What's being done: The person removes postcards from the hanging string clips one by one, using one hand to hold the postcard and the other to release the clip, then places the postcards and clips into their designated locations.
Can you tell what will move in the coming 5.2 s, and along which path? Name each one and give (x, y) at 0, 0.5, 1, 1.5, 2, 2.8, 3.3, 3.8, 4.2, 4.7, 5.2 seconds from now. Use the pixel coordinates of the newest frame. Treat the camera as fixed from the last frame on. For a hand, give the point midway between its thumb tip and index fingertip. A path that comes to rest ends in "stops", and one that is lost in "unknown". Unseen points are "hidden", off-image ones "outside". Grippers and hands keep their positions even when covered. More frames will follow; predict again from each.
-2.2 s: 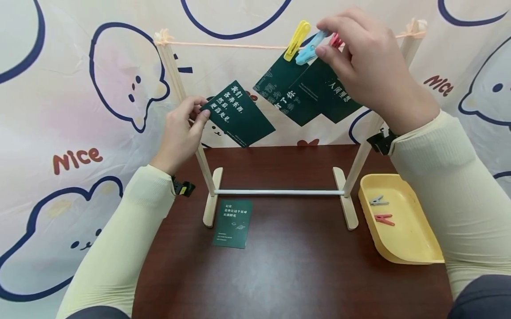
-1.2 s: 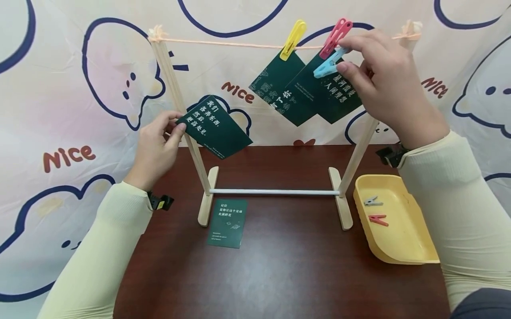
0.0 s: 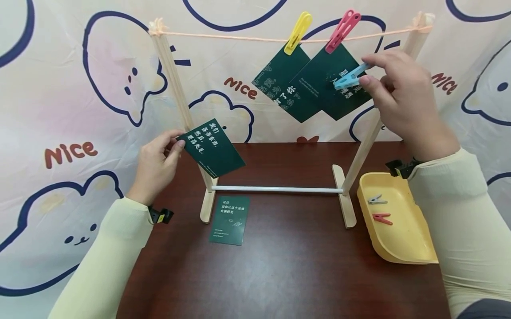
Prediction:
green postcard with three lines of white text: (211, 149) (213, 157) (213, 159) (213, 165) (213, 173) (212, 177) (211, 183) (217, 191) (219, 197) (222, 204) (225, 210)
light blue clothespin: (350, 77) (367, 80) (393, 91) (414, 103) (417, 115) (414, 141) (405, 154) (406, 162) (404, 166) (400, 174) (395, 179)
left hand: (179, 137) (183, 140) (185, 138) (188, 139) (191, 144) (190, 149) (190, 156) (198, 164) (201, 171) (206, 178) (211, 184)
right hand: (358, 67) (376, 70) (401, 82) (423, 95) (425, 110) (419, 135) (411, 150) (411, 158) (409, 162) (404, 170) (398, 176)

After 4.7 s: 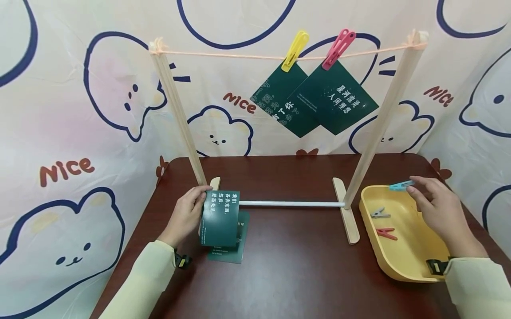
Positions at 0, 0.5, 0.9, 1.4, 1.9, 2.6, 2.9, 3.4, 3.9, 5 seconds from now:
green postcard with three lines of white text: (220, 219) (225, 224) (226, 228) (228, 230) (230, 232) (231, 232) stops
light blue clothespin: (402, 186) (397, 191) (397, 193) (387, 209) (387, 214) (387, 218) (386, 222) stops
left hand: (204, 191) (210, 198) (212, 201) (214, 203) (217, 205) (217, 206) (216, 205) (215, 198) (219, 182) (234, 144)
right hand: (405, 182) (399, 188) (397, 191) (386, 204) (384, 208) (384, 213) (385, 211) (386, 206) (391, 196) (399, 153)

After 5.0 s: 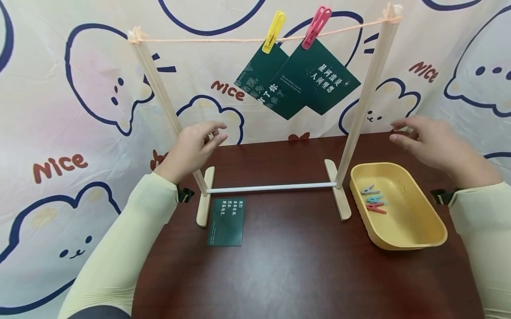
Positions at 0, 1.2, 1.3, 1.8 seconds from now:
left hand: (223, 132) (253, 105) (255, 106) (264, 103)
right hand: (383, 131) (344, 65) (337, 60) (312, 36)

